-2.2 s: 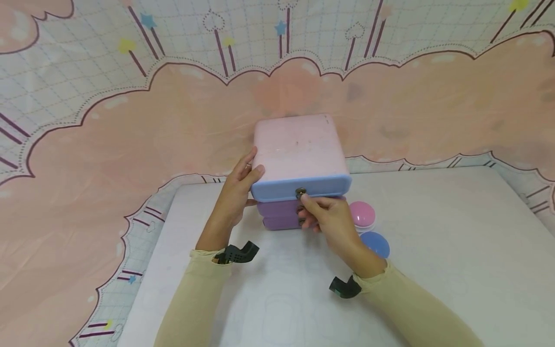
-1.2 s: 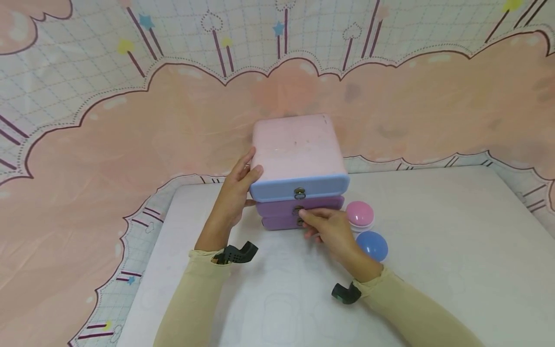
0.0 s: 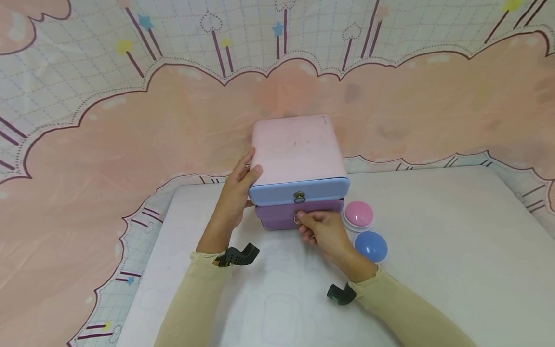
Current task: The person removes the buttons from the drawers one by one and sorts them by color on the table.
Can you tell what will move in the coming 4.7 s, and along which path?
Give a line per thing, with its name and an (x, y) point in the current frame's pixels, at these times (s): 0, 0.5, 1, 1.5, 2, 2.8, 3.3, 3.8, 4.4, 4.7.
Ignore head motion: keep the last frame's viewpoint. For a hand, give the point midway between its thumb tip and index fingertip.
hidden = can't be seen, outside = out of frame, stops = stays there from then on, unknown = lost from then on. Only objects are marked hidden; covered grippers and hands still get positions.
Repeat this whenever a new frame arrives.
purple drawer with ring pull: (298, 210) (300, 213) (302, 221) (303, 227) (304, 230) (304, 234) stops
right hand: (292, 220) (292, 224) (293, 237) (295, 248) (299, 254) (300, 271) (299, 278) (298, 280) (305, 279) (310, 262)

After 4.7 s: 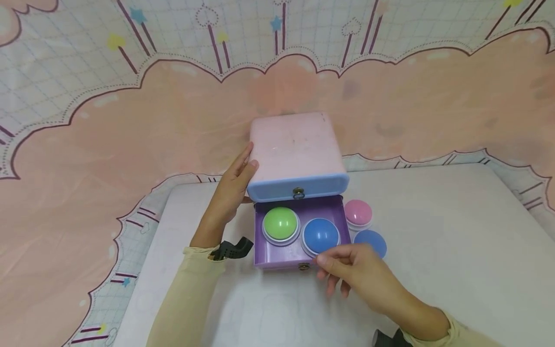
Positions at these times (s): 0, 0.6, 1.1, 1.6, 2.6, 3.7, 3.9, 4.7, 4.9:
blue dome button: (321, 236) (321, 236) (321, 236) (322, 237) (320, 230) (365, 218) (376, 217) (407, 227) (407, 231)
right hand: (309, 263) (313, 223) (309, 232) (312, 238) (310, 231) (355, 217) (366, 217) (396, 224) (398, 230)

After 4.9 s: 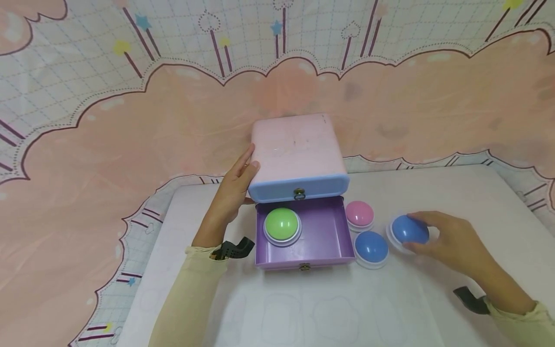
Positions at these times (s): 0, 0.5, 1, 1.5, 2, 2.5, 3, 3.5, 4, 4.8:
blue dome button: (408, 232) (409, 240) stops
right hand: (399, 231) (398, 238) (396, 241) (395, 240) (381, 234) (347, 225) (306, 228) (276, 231) (265, 226) (268, 227)

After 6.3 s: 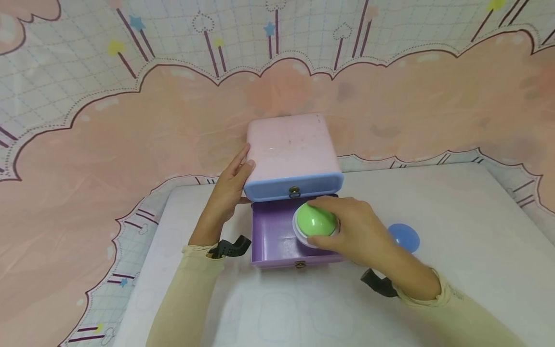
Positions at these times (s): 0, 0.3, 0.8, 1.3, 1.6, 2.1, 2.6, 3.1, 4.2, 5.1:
green dome button: (315, 222) (343, 222) (382, 233) (390, 257) (388, 273) (386, 286) stops
right hand: (302, 223) (331, 222) (371, 230) (377, 256) (375, 272) (370, 285) (369, 287) (370, 288) (339, 258) (338, 239)

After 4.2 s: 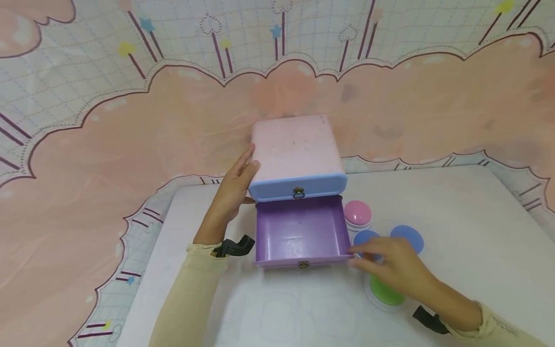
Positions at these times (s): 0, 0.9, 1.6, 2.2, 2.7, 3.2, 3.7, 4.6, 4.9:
purple drawer with ring pull: (302, 233) (302, 227) (299, 219) (300, 219) (300, 219) (299, 219) (299, 215) (297, 206) (298, 206)
right hand: (342, 259) (341, 240) (334, 224) (313, 241) (297, 242) (291, 239) (290, 229) (290, 212) (291, 216)

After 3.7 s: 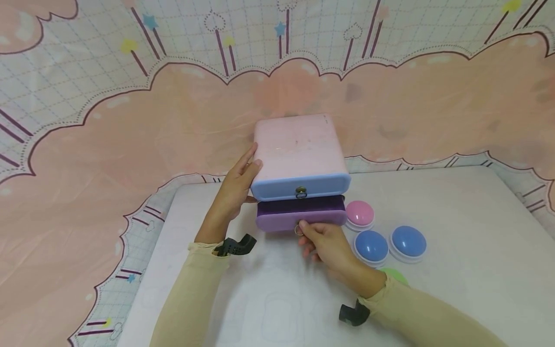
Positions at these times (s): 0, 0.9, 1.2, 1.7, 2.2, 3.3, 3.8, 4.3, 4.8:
purple drawer with ring pull: hidden (296, 221) (296, 221) (296, 221) (300, 221) (302, 230) (304, 238) (306, 243) (307, 247)
left hand: (253, 152) (253, 152) (253, 152) (253, 152) (253, 152) (237, 154) (245, 152) (250, 151) (251, 152)
right hand: (292, 228) (292, 211) (293, 215) (299, 223) (294, 228) (295, 244) (300, 260) (303, 270) (305, 281)

